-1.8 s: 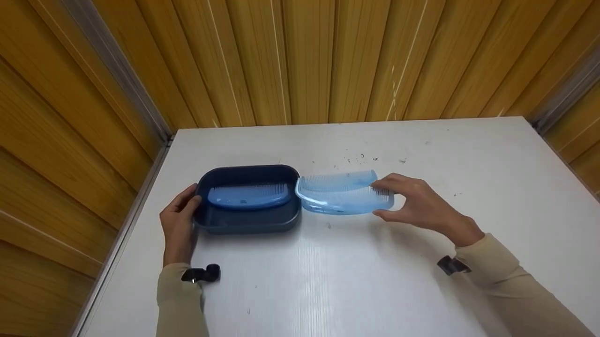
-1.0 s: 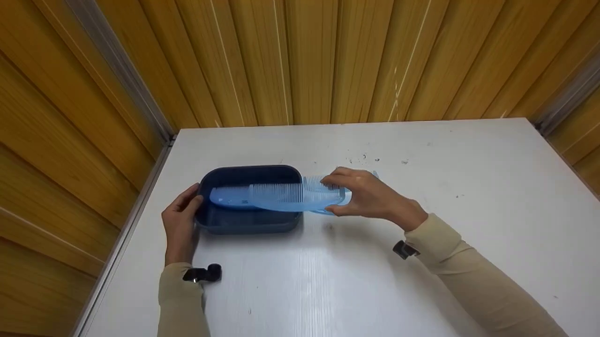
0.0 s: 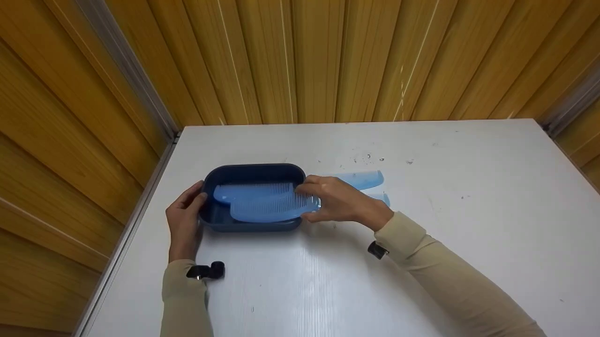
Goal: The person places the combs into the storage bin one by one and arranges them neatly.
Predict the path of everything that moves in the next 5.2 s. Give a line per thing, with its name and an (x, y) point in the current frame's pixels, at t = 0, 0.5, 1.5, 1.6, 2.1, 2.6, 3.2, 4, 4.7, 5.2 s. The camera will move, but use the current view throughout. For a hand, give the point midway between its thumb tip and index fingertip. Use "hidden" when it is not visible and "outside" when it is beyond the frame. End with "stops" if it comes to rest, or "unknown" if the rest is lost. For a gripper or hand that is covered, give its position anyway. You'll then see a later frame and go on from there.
translucent blue comb: (275, 209) (269, 208) (254, 213) stops
right hand: (305, 208) (298, 208) (282, 215) (282, 216) (283, 219) (283, 219) (284, 208) (321, 195) (351, 197) (367, 200)

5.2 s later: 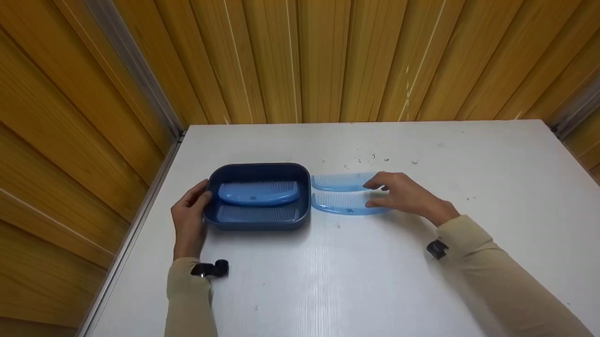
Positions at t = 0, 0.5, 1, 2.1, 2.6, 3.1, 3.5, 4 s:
translucent blue comb: (352, 204) (353, 204) (352, 204) (354, 207) (357, 200) (353, 191) (349, 185) (314, 186)
right hand: (371, 200) (378, 205) (378, 207) (380, 212) (381, 204) (380, 196) (376, 191) (344, 191)

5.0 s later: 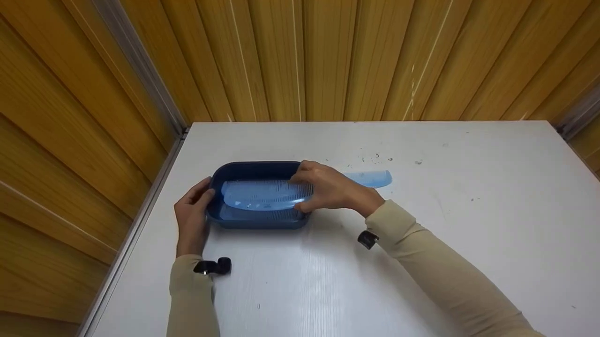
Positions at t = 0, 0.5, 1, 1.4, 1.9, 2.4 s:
translucent blue comb: (267, 197) (262, 208) (261, 211) stops
right hand: (299, 200) (290, 207) (289, 212) (286, 214) stops

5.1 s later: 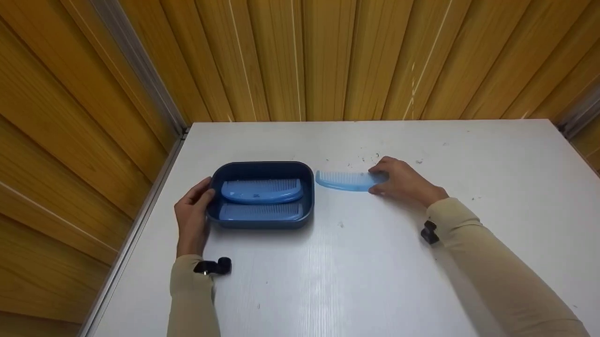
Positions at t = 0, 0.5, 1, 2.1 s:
translucent blue comb: (352, 182) (353, 183) (354, 182) (332, 171)
right hand: (375, 186) (376, 190) (377, 189) (354, 181)

